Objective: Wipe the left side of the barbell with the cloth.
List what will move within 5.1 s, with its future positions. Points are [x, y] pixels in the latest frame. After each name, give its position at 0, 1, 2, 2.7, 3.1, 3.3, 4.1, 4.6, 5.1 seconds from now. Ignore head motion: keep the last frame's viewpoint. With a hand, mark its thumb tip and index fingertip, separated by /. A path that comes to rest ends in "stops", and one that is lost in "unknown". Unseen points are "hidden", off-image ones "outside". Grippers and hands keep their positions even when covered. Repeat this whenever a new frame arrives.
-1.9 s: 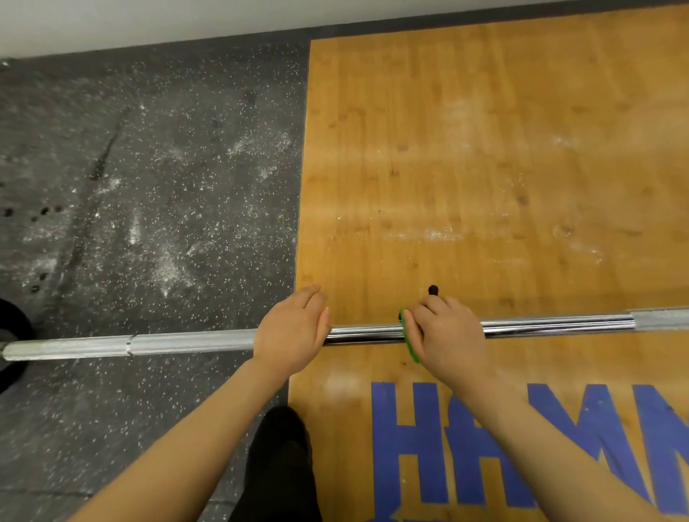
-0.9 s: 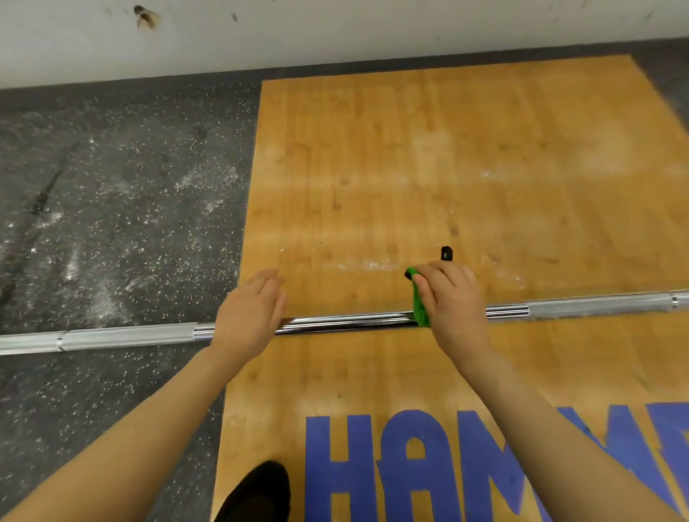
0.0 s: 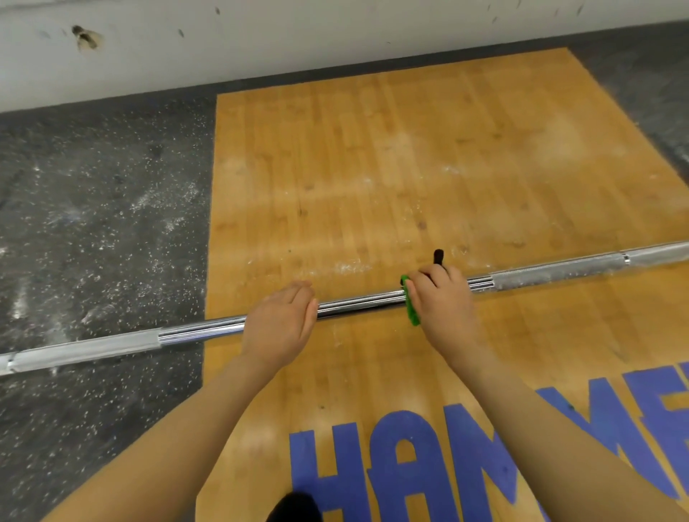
steel barbell with black plates: [328, 308] [320, 270] [315, 219] [319, 229] [315, 220] [316, 210] [306, 171] [307, 171] [304, 160]
green cloth with black trim: [412, 300] [408, 258] [353, 220] [401, 221] [397, 208] [396, 196] [341, 179] [379, 163] [457, 139]
left hand: [312, 299]/[308, 300] [307, 254]/[303, 254] [310, 216]/[309, 218] [314, 229]/[312, 222] [314, 217]/[311, 210] [312, 207]/[309, 202] [295, 161]/[289, 162] [294, 158]/[289, 155] [327, 139]/[320, 129]
right hand: [412, 276]/[415, 279] [407, 232]/[407, 228] [351, 202]/[358, 203] [400, 200]/[407, 202] [397, 187]/[402, 183] [396, 175]/[400, 171] [336, 162]/[345, 159] [375, 142]/[384, 153] [462, 127]/[460, 115]

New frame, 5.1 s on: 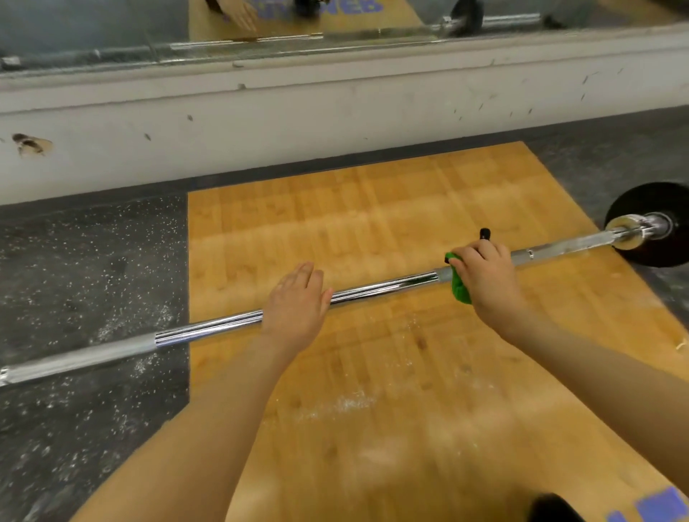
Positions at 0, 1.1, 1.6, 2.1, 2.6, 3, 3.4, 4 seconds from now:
steel barbell with black plates: [304, 305] [315, 311] [321, 326] [316, 329] [317, 327] [313, 330] [318, 335] [327, 384]
green cloth with black trim: [460, 280] [407, 292] [431, 304] [429, 309] [463, 295] [436, 307] [449, 310] [422, 347]
left hand: [329, 286]/[318, 266] [370, 283]/[348, 285] [374, 300]/[351, 297] [373, 304]/[353, 299] [384, 306]/[372, 300] [397, 309]/[379, 305] [390, 322]/[369, 313] [367, 336]/[346, 330]
right hand: [463, 268]/[461, 258] [403, 283]/[404, 274] [425, 295]/[422, 284] [424, 299]/[417, 285] [459, 282]/[455, 268] [432, 293]/[427, 285] [444, 297]/[437, 287] [414, 334]/[414, 324]

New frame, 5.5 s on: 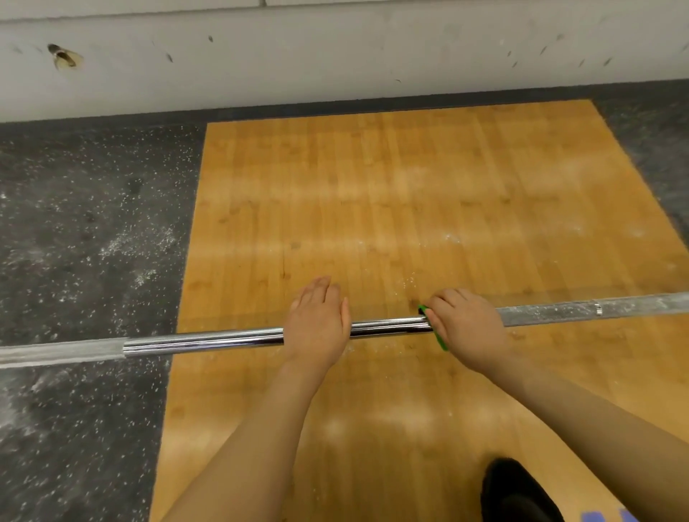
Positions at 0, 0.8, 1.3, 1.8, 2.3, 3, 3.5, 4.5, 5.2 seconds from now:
steel barbell with black plates: [289, 336] [285, 344] [290, 378] [302, 405] [301, 405] [301, 410] [302, 439] [302, 466] [306, 410]
green cloth with black trim: [435, 327] [431, 335] [445, 373] [366, 389] [444, 393] [436, 403] [440, 432] [462, 454] [505, 421]
left hand: [341, 299]/[334, 293] [334, 313]/[332, 295] [333, 360]/[330, 345] [334, 373]/[322, 363] [334, 373]/[325, 361] [334, 384]/[327, 364] [336, 414]/[328, 392] [327, 419]/[318, 393] [443, 382]/[427, 367]
right hand: [427, 307]/[429, 308] [432, 316]/[433, 321] [441, 352]/[440, 343] [371, 388]/[380, 385] [443, 376]/[447, 374] [435, 384]/[438, 380] [438, 412]/[439, 404] [458, 433]/[453, 412] [505, 404]/[501, 378]

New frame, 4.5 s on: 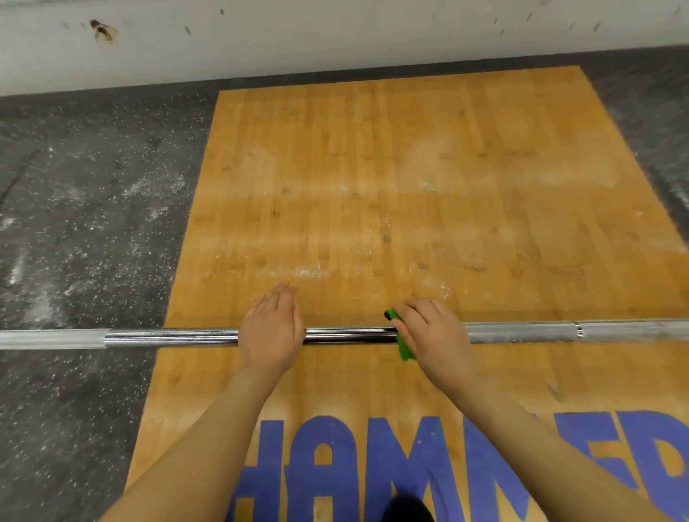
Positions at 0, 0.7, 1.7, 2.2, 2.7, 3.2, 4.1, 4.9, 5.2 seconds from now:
steel barbell with black plates: [267, 337] [274, 297] [278, 275] [276, 279] [275, 297] [272, 313] [268, 341] [264, 346] [263, 347]
green cloth with black trim: [402, 336] [443, 312] [442, 280] [480, 284] [482, 306] [447, 319] [473, 348] [480, 353] [449, 355]
left hand: [293, 308]/[290, 294] [394, 284]/[387, 280] [392, 259]/[385, 256] [394, 264]/[386, 262] [397, 287]/[386, 288] [414, 287]/[400, 273] [413, 320]/[400, 308] [409, 320]/[401, 298] [409, 324]/[399, 307]
right hand: [397, 314]/[400, 306] [441, 295]/[444, 280] [443, 253]/[446, 261] [479, 264]/[483, 256] [482, 284]/[483, 274] [447, 294]/[446, 296] [472, 315]/[474, 331] [482, 318]/[485, 335] [447, 323]/[454, 339]

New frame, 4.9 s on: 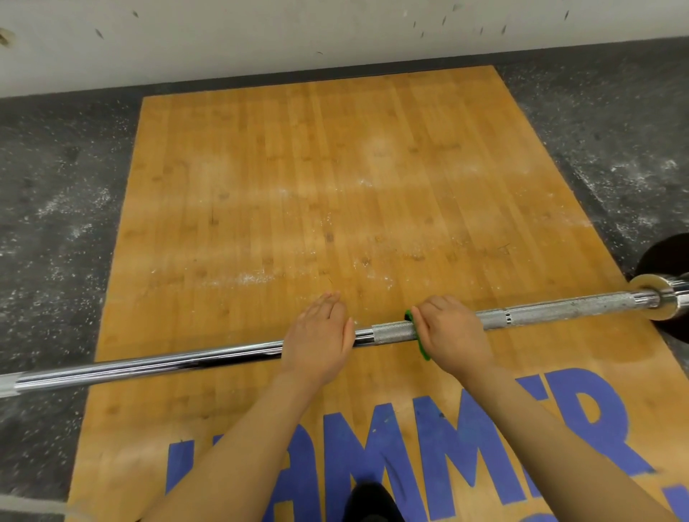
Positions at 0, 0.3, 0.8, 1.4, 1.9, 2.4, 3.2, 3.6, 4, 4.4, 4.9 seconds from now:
steel barbell with black plates: [202, 358] [202, 359] [204, 375] [205, 396] [204, 394] [195, 386] [237, 320] [266, 303] [275, 288] [257, 257] [260, 222]
green cloth with black trim: [419, 336] [390, 342] [404, 346] [401, 375] [406, 373] [388, 351] [445, 293] [495, 339] [522, 310] [478, 240] [420, 209]
left hand: [350, 314]/[343, 293] [350, 317]/[341, 302] [349, 332]/[343, 317] [346, 325]/[339, 314] [342, 326]/[331, 314] [343, 316]/[339, 304] [388, 271]/[384, 261] [401, 298]/[384, 296] [405, 266]/[385, 273] [396, 226]/[375, 233] [392, 201]/[369, 197]
right hand: [416, 303]/[423, 319] [385, 311]/[395, 326] [401, 313]/[401, 320] [395, 339]/[406, 358] [398, 337]/[409, 354] [387, 334]/[397, 345] [448, 260]/[447, 267] [489, 304]/[500, 312] [519, 271]/[522, 283] [469, 217]/[473, 219] [422, 201]/[426, 211]

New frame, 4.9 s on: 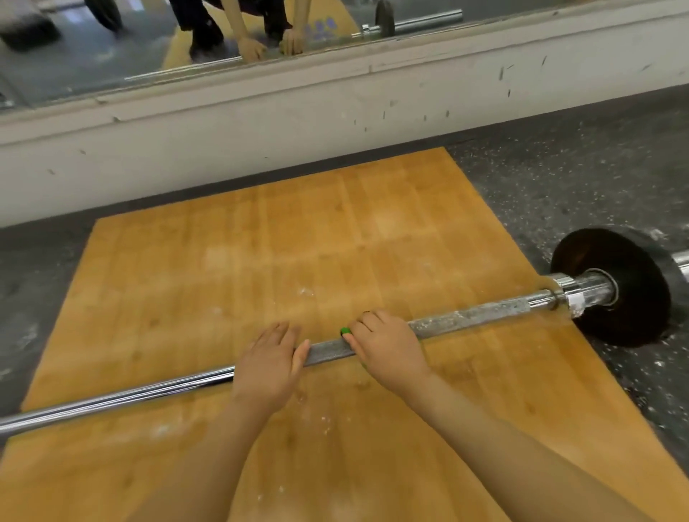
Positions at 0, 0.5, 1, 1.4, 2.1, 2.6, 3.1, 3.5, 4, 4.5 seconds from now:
steel barbell with black plates: [129, 396] [124, 415] [123, 421] [107, 436] [71, 521] outside outside [94, 480] [105, 412] [122, 377]
green cloth with black trim: [348, 336] [391, 352] [421, 352] [424, 362] [395, 415] [447, 414] [457, 431] [488, 376] [452, 340] [380, 329]
left hand: [304, 340]/[295, 321] [307, 352]/[296, 340] [313, 350]/[301, 329] [337, 337]/[324, 318] [343, 385]/[334, 368] [344, 398]/[337, 373] [348, 400]/[345, 384] [351, 359]/[347, 352] [337, 347]/[337, 338] [336, 322]/[329, 321]
right hand: [347, 329]/[358, 335] [382, 331]/[393, 336] [413, 329]/[419, 330] [417, 340]/[422, 341] [396, 401]/[404, 408] [450, 397]/[454, 406] [450, 402]/[451, 395] [491, 346]/[481, 337] [451, 312]/[449, 303] [374, 311]/[380, 301]

